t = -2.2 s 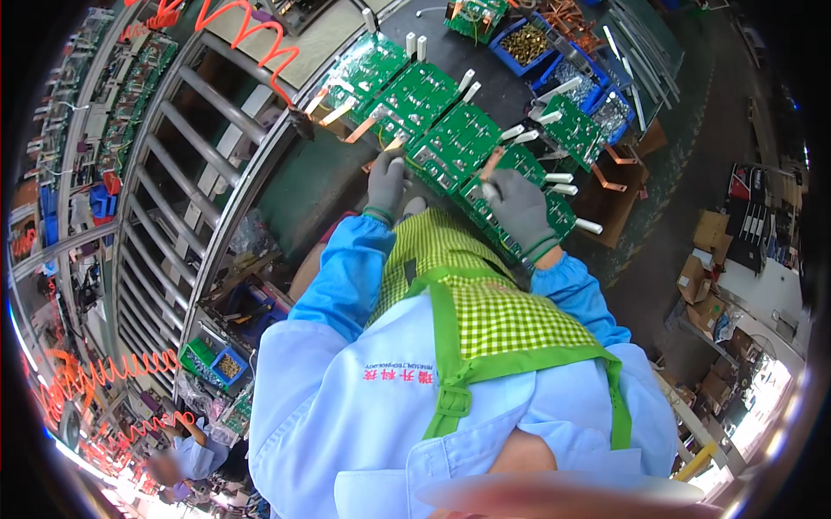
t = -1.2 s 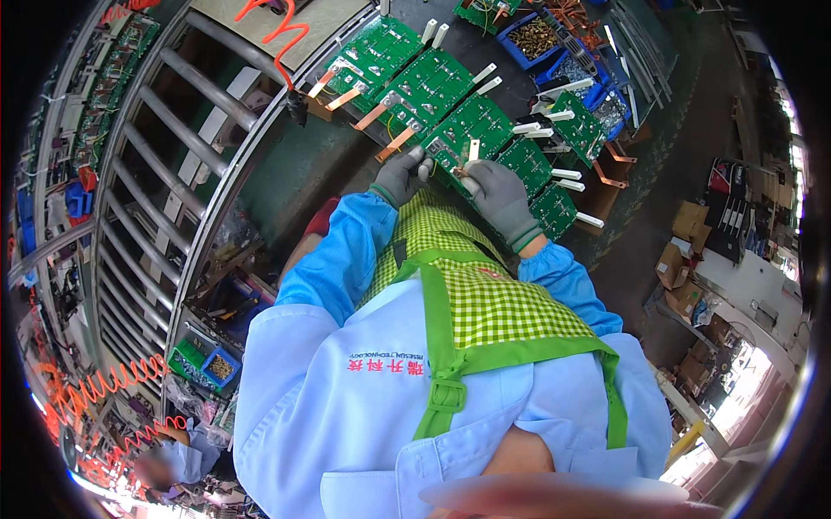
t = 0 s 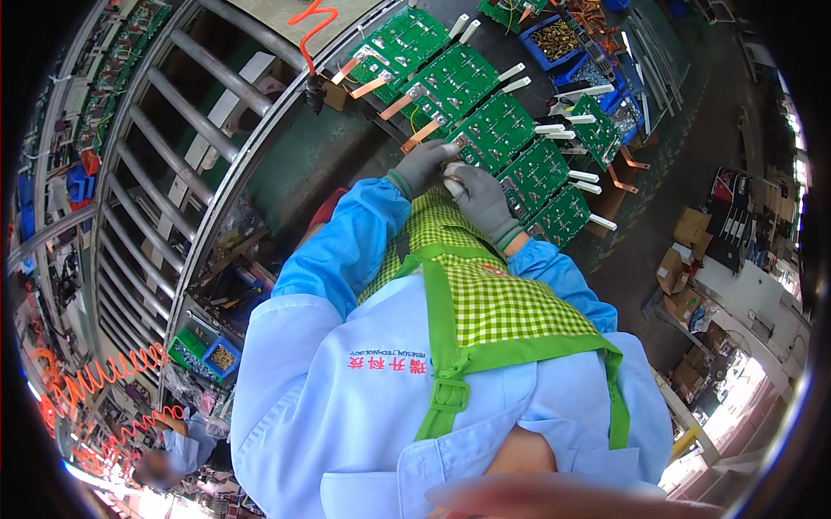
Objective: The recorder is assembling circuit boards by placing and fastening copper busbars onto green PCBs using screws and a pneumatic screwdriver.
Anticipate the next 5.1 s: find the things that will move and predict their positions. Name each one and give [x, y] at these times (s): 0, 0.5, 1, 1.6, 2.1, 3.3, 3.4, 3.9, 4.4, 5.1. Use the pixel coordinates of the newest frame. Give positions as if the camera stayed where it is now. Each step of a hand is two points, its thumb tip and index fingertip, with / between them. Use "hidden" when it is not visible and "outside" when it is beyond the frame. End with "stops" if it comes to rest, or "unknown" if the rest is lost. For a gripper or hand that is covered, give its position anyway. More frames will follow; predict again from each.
bent copper busbar: [453, 151] [451, 147] [428, 155] [423, 157] [431, 154] [451, 147] [451, 148] hidden hidden hidden
left hand: [451, 147]/[458, 153] [447, 148]/[445, 157] [425, 155]/[426, 158] [421, 156]/[422, 162] [429, 155]/[429, 162] [446, 152]/[445, 161] [449, 152]/[449, 161] [449, 151]/[452, 156] stops
right hand: [452, 186]/[452, 176] [615, 153]/[617, 138] [624, 137]/[624, 126] [618, 119]/[620, 116] [596, 102]/[589, 91] [623, 86]/[626, 85] [625, 80]/[628, 78] [459, 142]/[455, 135] [467, 142]/[466, 132] [462, 147]/[463, 139]

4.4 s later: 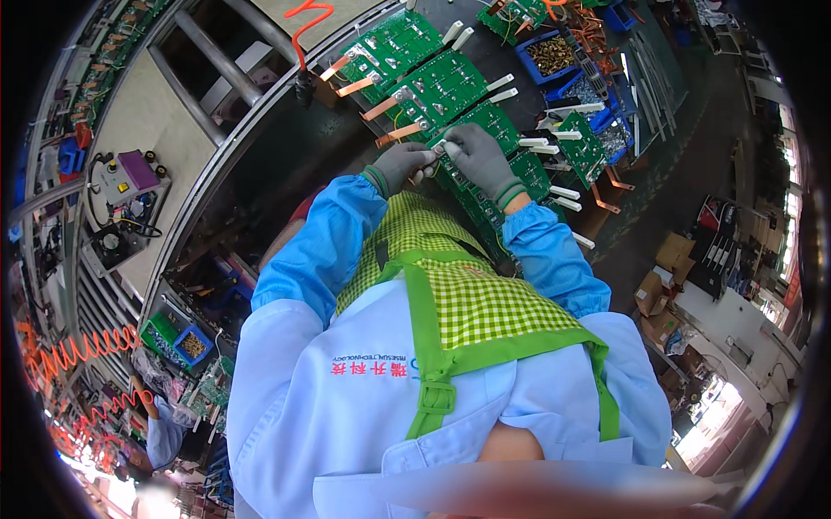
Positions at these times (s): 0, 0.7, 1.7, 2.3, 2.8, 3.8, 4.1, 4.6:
bent copper busbar: hidden hidden hidden hidden [402, 132] [423, 167] stops
left hand: [431, 153]/[435, 158] [432, 151]/[436, 159] [433, 156]/[435, 162] [431, 160]/[437, 162] [427, 159]/[433, 159] [392, 210]/[397, 208] [410, 218]/[415, 221] [417, 214]/[423, 208]
right hand: [450, 146]/[449, 136] [445, 151]/[447, 143] [442, 152]/[443, 145] [437, 154]/[444, 136] [438, 159]/[445, 146] [607, 150]/[607, 141] [598, 142]/[598, 134] [607, 175]/[607, 171]

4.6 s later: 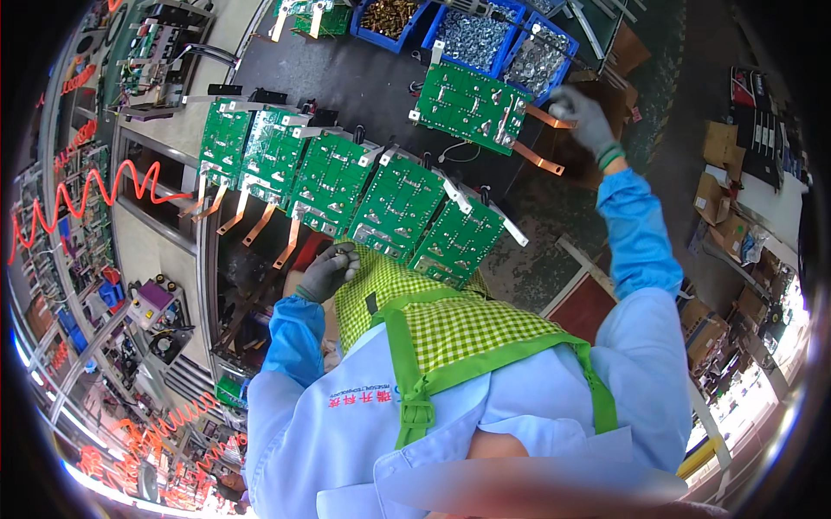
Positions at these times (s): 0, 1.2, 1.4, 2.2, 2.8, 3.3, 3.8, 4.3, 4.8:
bent copper busbar: hidden hidden hidden hidden outside [385, 225] [341, 239] [345, 243] [351, 220]
bent copper busbar: hidden hidden hidden hidden outside [392, 225] [341, 236] [366, 211] [366, 211]
left hand: [341, 258]/[350, 246] [331, 228]/[339, 222] [332, 225]/[341, 222] [333, 240]/[344, 230] [333, 235]/[346, 227] [339, 225]/[351, 222] [341, 220]/[351, 216] [339, 230]/[354, 221] [345, 227]/[356, 216]
right hand: [554, 110]/[554, 102] [559, 124]/[557, 119] [600, 83]/[594, 78] outside outside [398, 207]/[399, 197] [354, 220]/[362, 208] [343, 222]/[358, 217] [369, 217]/[382, 217]

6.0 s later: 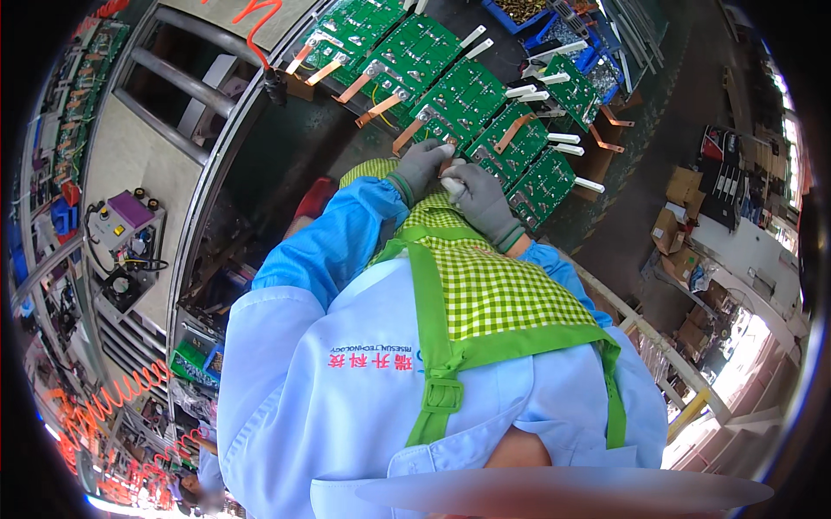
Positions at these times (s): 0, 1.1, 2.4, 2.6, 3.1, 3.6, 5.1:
left hand: [446, 144]/[452, 148] [450, 146]/[453, 154] [433, 144]/[436, 157] [430, 144]/[436, 154] [438, 146]/[441, 156] [436, 147]/[441, 154] [445, 151]/[449, 151]
right hand: [446, 188]/[447, 176] [460, 149]/[464, 145] [541, 116]/[532, 105] [584, 60]/[580, 51] [562, 50]/[556, 48] [583, 67]/[578, 52] [453, 144]/[456, 138]

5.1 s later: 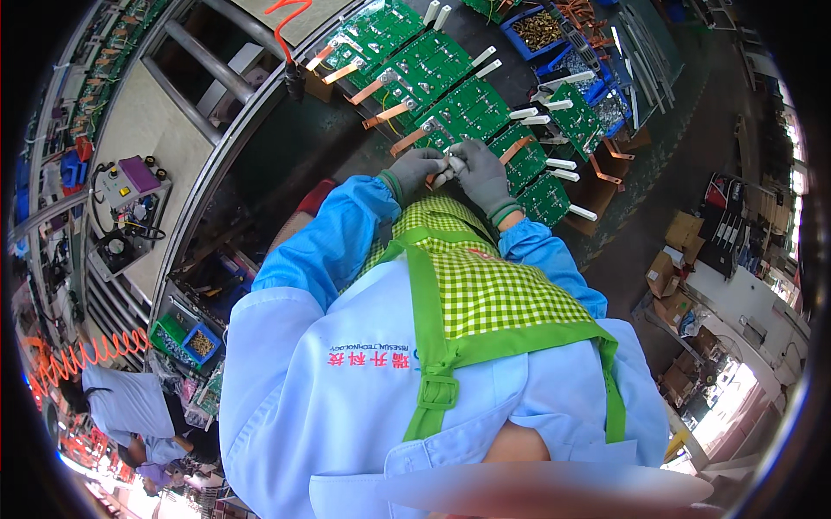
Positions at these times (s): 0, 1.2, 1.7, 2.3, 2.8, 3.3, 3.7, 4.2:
bent copper busbar: [514, 149] [514, 149] [509, 154] [514, 136] [521, 213] [500, 239] [480, 254] [412, 222]
left hand: [445, 163]/[449, 165] [444, 165]/[450, 163] [411, 179]/[421, 178] [442, 187]/[454, 189] [457, 248]/[460, 256] [453, 262]/[458, 269] [403, 250]/[411, 244] [321, 228]/[325, 222]
right hand: [453, 158]/[457, 152] [454, 165]/[464, 162] [518, 171]/[516, 156] [516, 163]/[508, 155] [540, 200]/[528, 194] [510, 226]/[494, 218] [484, 242]/[472, 232] [410, 209]/[406, 211]

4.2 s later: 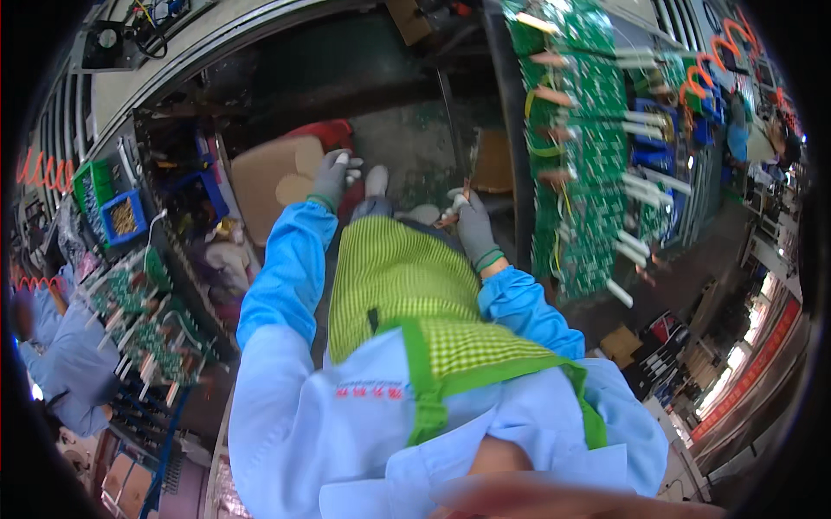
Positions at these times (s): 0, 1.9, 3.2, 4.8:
bent copper busbar: [456, 209] hidden hidden [546, 206]
left hand: [345, 155]/[350, 152] [272, 99]/[268, 94] [490, 153]/[504, 153] [538, 187]/[541, 196]
right hand: [458, 194]/[449, 194] [460, 83]/[462, 80] [507, 229]/[518, 208] [552, 227]/[541, 224]

